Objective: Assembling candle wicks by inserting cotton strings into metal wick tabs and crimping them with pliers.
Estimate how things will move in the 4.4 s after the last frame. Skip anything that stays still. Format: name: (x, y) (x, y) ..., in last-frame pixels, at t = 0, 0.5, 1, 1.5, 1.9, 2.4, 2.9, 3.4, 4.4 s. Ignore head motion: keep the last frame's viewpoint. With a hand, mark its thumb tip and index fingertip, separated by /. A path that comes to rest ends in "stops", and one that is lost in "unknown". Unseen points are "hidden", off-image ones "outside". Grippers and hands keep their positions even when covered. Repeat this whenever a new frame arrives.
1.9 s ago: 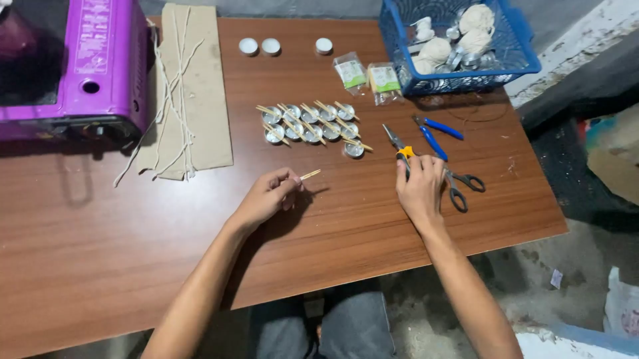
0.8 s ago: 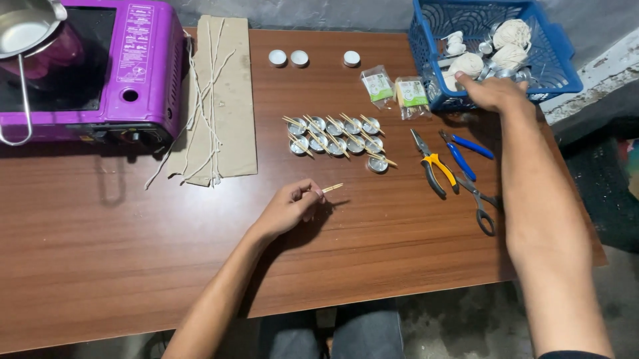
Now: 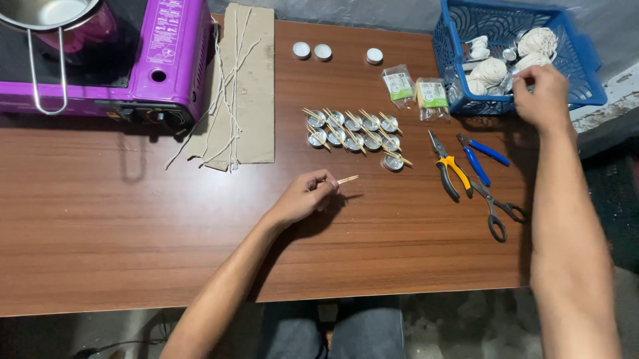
toothpick pair with wick: (345, 181) (343, 175) (345, 175) (345, 176) (351, 188) (353, 199) (358, 192) (383, 161) (375, 158)
metal tealight cup: (523, 84) (384, 164) (375, 164) stops
left hand: (334, 184)/(335, 194) (333, 180)/(337, 187) (334, 181)/(337, 189) (335, 181)/(337, 189) (338, 190)/(340, 200) (344, 199)/(340, 206) (345, 192)/(345, 196) (341, 181)/(342, 189) (341, 182)/(344, 192)
right hand: (517, 78)/(516, 80) (386, 176)/(383, 175) (384, 175)/(379, 169) (376, 183)/(378, 178) (376, 187)/(374, 179) (362, 201)/(361, 196) (368, 194)/(366, 193) (391, 173)/(394, 174) (385, 172)/(389, 171)

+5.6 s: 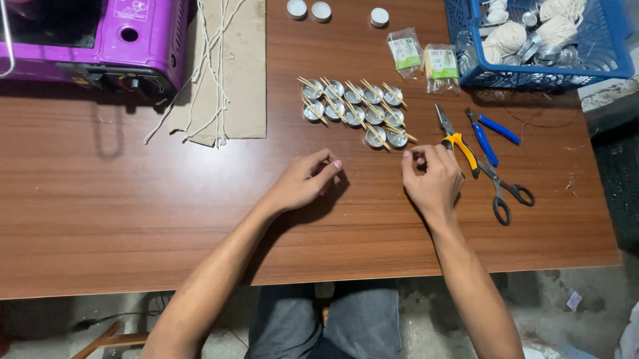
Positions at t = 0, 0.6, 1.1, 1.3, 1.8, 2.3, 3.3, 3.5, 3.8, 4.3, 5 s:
left hand: (338, 163)/(340, 175) (338, 162)/(341, 174) (338, 163)/(341, 174) (338, 161)/(339, 173) (281, 120)/(295, 141) (304, 138)/(305, 145) (421, 290)/(413, 214) (442, 341)/(478, 315) (415, 240)/(393, 185) (439, 313)/(466, 292) (487, 304)/(501, 309)
right hand: (407, 153)/(412, 156) (399, 156)/(404, 153) (398, 156)/(402, 154) (420, 159)/(420, 155) unknown

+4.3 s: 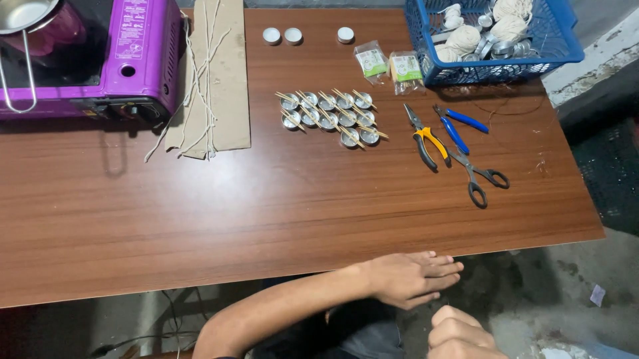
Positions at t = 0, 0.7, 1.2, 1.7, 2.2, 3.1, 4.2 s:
left hand: (430, 295)/(454, 273) (474, 281)/(485, 282) (419, 235)/(395, 226) (295, 167)/(276, 177) (310, 173)/(299, 176) (304, 167)/(296, 172) (284, 165)/(276, 167)
right hand: (429, 349)/outside (412, 344)/outside (410, 301)/(412, 308) (361, 185)/(372, 191) (312, 192)/(329, 195) (307, 193)/(322, 195) (479, 196)/(492, 189)

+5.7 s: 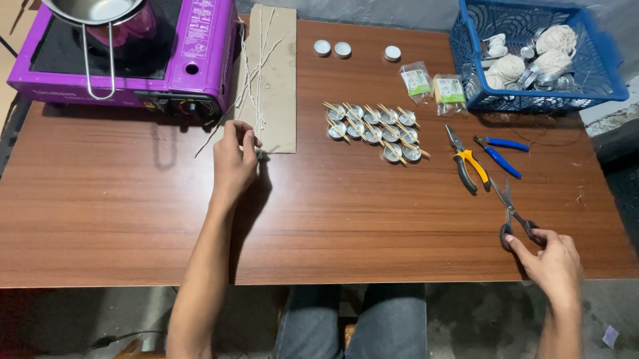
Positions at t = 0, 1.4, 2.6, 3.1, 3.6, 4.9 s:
black-handled scissors: (510, 210) (383, 219) (385, 207) (386, 205) (409, 208) (505, 204)
short white cotton string: (256, 149) (375, 182) (367, 186) (364, 184) (330, 164) (274, 147)
left hand: (249, 134)/(250, 134) (371, 182)/(372, 183) (373, 183)/(369, 184) (370, 179)/(367, 180) (337, 158)/(338, 157) (279, 147)/(275, 144)
right hand: (509, 236)/(535, 236) (376, 240)/(382, 244) (377, 215)/(385, 239) (380, 209)/(386, 233) (429, 214)/(405, 243) (503, 222)/(529, 217)

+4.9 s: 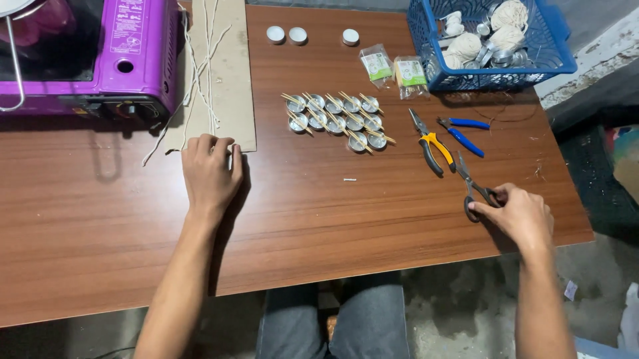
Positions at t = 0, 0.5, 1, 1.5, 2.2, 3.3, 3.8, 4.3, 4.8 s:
toothpick pair: hidden hidden hidden hidden hidden (415, 91) (415, 85) (418, 90) (423, 111)
right hand: (469, 202)/(493, 194) (426, 110)/(416, 102) (413, 97)/(413, 92) (413, 89)/(415, 91) (420, 96)/(421, 96) (422, 99)/(423, 97) (419, 93)/(421, 92) (423, 98)/(426, 96) (432, 122)/(433, 119)

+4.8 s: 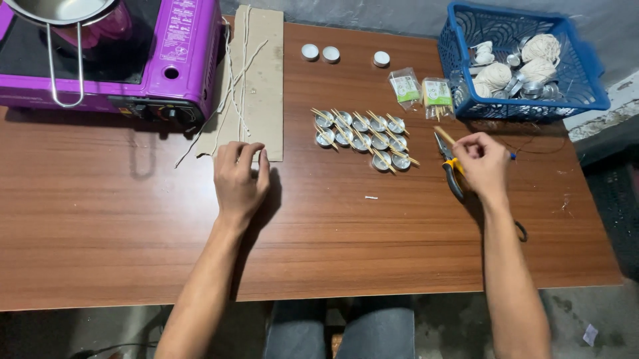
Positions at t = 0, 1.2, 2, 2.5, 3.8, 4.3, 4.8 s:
toothpick pair: (446, 137) (362, 191) (358, 191) (359, 193) (365, 193) stops
left hand: (262, 153)/(263, 149) (351, 195)/(356, 188) (348, 194)/(352, 188) (351, 195)/(356, 190) (348, 198)/(351, 193) stops
right hand: (455, 149)/(457, 146) (371, 190)/(370, 187) (370, 193)/(369, 187) (368, 195)/(366, 190) (383, 189)/(381, 186) (380, 190)/(377, 189) (364, 196)/(362, 193)

